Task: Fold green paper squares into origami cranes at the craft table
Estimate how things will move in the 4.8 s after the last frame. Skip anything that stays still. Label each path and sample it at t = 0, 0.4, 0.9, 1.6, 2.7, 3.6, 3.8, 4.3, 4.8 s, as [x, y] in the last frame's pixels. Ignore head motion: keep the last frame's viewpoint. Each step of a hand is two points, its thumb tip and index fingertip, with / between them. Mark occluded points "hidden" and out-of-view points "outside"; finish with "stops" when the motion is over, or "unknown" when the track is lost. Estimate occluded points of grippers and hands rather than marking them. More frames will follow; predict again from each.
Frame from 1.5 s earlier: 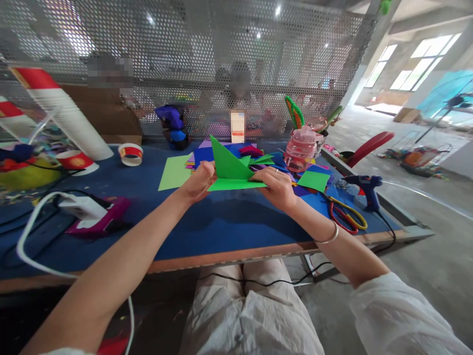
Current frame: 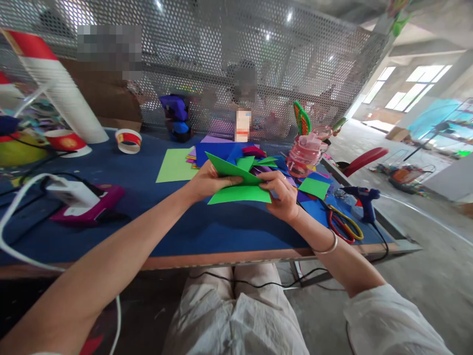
folded green paper sheet: [238, 183] [238, 179] [248, 162] [249, 167] [250, 168] [253, 166] [254, 166] [247, 170] [241, 195]
left hand: [246, 184]/[244, 178] [245, 189]/[244, 181] [250, 185]/[249, 176] [252, 182]/[244, 180] [251, 185]/[243, 179] [249, 180]/[242, 181] [249, 179]/[243, 183] [251, 192]/[243, 188] [236, 218]/[222, 217]
right hand: [262, 189]/[259, 193] [261, 186]/[260, 190] [259, 176]/[271, 180] [245, 185]/[256, 172] [246, 186]/[253, 177] [249, 183]/[255, 170] [249, 182]/[255, 169] [245, 189]/[251, 170] [248, 205]/[249, 188]

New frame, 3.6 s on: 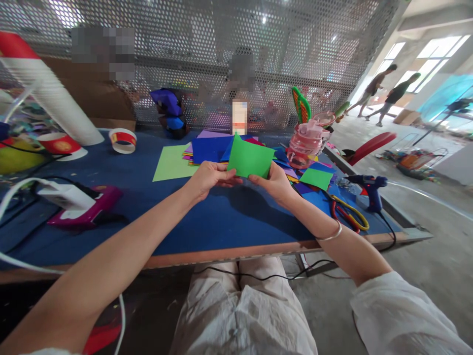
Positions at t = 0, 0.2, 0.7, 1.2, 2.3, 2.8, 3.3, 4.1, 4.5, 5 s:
folded green paper sheet: [250, 159] [251, 159] [244, 164] [238, 190] [244, 202] [245, 202] [244, 203] [246, 203] [241, 208] [242, 207]
left hand: [245, 173]/[239, 176] [245, 173]/[240, 177] [248, 186]/[241, 182] [233, 214]/[219, 214] [244, 226]/[234, 220] [245, 225]/[233, 220] [244, 224]/[233, 220] [245, 224]/[233, 220] [251, 211]/[242, 210] [249, 216]/[239, 217]
right hand: [246, 177]/[252, 163] [246, 176]/[253, 162] [243, 183]/[248, 163] [247, 200]/[247, 182] [246, 218]/[244, 191] [252, 211]/[249, 185] [256, 207]/[250, 186] [250, 200]/[251, 194] [249, 210]/[250, 206] [249, 211]/[251, 205]

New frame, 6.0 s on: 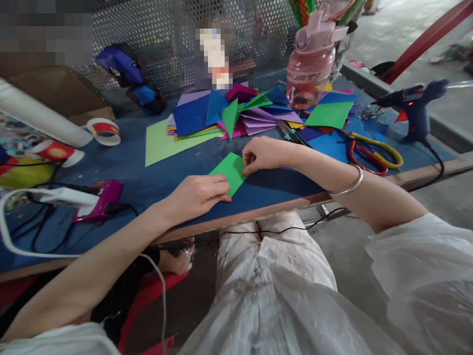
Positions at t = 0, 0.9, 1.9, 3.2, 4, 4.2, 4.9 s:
folded green paper sheet: [230, 174] [226, 176] [226, 175] [217, 137] [204, 135] [205, 136] [209, 133]
left hand: [232, 195]/[216, 203] [221, 150]/[216, 150] [220, 148]/[215, 150] [195, 133]/[206, 128] [196, 122]/[203, 134] [201, 125]/[207, 136] [198, 129]/[200, 132]
right hand: [245, 174]/[247, 170] [239, 176]/[234, 149] [233, 170]/[229, 142] [238, 135]/[234, 140] [234, 126]/[233, 126] [226, 128]/[230, 137] [232, 137]/[232, 136]

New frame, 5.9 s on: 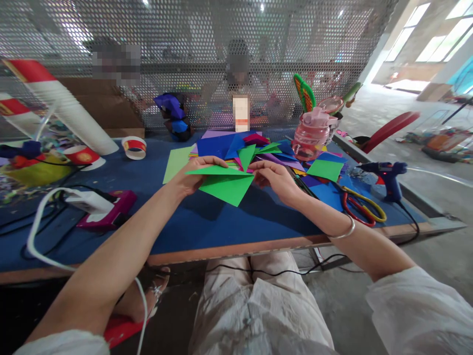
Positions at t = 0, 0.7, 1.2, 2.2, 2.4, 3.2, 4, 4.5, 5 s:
folded green paper sheet: [225, 183] [230, 189] [227, 200] [235, 222] [235, 228] stops
black and teal utility knife: [302, 185] [302, 185] [302, 185] [303, 311] [282, 347] [259, 336] [266, 320] [266, 313] [271, 306]
left hand: [226, 166]/[226, 167] [235, 170]/[228, 174] [239, 175]/[229, 182] [236, 228]/[246, 206] [233, 234]/[246, 209] [235, 237]/[241, 210] stops
right hand: [255, 170]/[250, 171] [241, 186]/[254, 193] [252, 191]/[251, 201] [298, 285]/[296, 285] [287, 298]/[276, 310] [258, 314]/[260, 303] [248, 305]/[262, 303] [249, 301]/[262, 297] [253, 293]/[265, 287]

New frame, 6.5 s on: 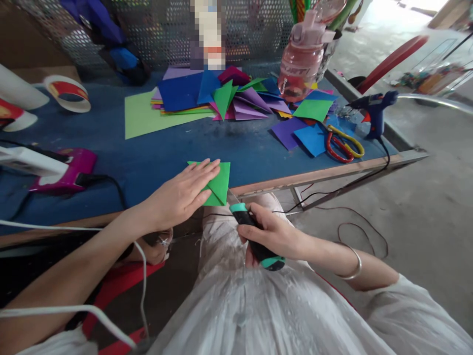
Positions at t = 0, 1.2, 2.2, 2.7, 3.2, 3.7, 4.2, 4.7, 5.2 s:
folded green paper sheet: [217, 183] [217, 184] [219, 187] [219, 192] [218, 191] [219, 191] [220, 195] [223, 196] [223, 195]
black and teal utility knife: [251, 230] [250, 224] [252, 225] [251, 226] [252, 224] [250, 215] [250, 218] [254, 219] [257, 220]
left hand: [212, 191]/[222, 169] [214, 190]/[223, 170] [214, 194]/[225, 173] [216, 208]/[227, 172] [200, 198]/[226, 173] [198, 198]/[226, 173] [197, 200]/[228, 178] [198, 201]/[232, 180] [198, 201]/[233, 180]
right hand: [231, 230]/[245, 226] [233, 221]/[245, 221] [233, 224]/[244, 220] [231, 224]/[244, 221] [233, 222]/[246, 220] [232, 215]/[246, 211] [234, 217]/[245, 214] [239, 219]/[249, 217] [240, 219]/[251, 216]

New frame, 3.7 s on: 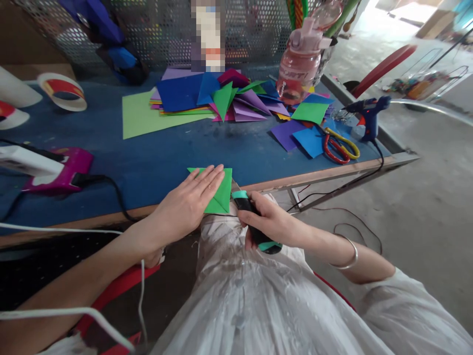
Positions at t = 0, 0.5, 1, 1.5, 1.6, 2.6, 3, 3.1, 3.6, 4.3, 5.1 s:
folded green paper sheet: [219, 191] [220, 195] [224, 196] [224, 196] [223, 195] [203, 110] [204, 97] [200, 97] [200, 99] [160, 79] [204, 106]
green paper triangle: hidden hidden hidden hidden hidden [197, 137] [212, 128] [209, 129] [211, 128] [213, 90] [221, 86]
black and teal utility knife: [251, 215] [251, 217] [254, 219] [257, 219] [255, 216] [284, 120] [290, 154] hidden hidden hidden hidden
left hand: [198, 198]/[227, 174] [197, 200]/[228, 178] [198, 201]/[232, 180] [198, 201]/[233, 180] [198, 201]/[233, 180] [205, 114]/[206, 118] [200, 93]/[208, 96] [193, 93]/[202, 95] [194, 101]/[198, 100] [160, 81]/[162, 76] [200, 100]/[198, 105]
right hand: [233, 215]/[246, 211] [235, 216]/[246, 214] [240, 218]/[250, 217] [241, 219]/[252, 216] [240, 219]/[252, 215] [286, 135]/[283, 122] [226, 123]/[229, 130] [209, 123]/[217, 131] [210, 127]/[217, 130] [219, 119]/[226, 121] [213, 118]/[219, 122]

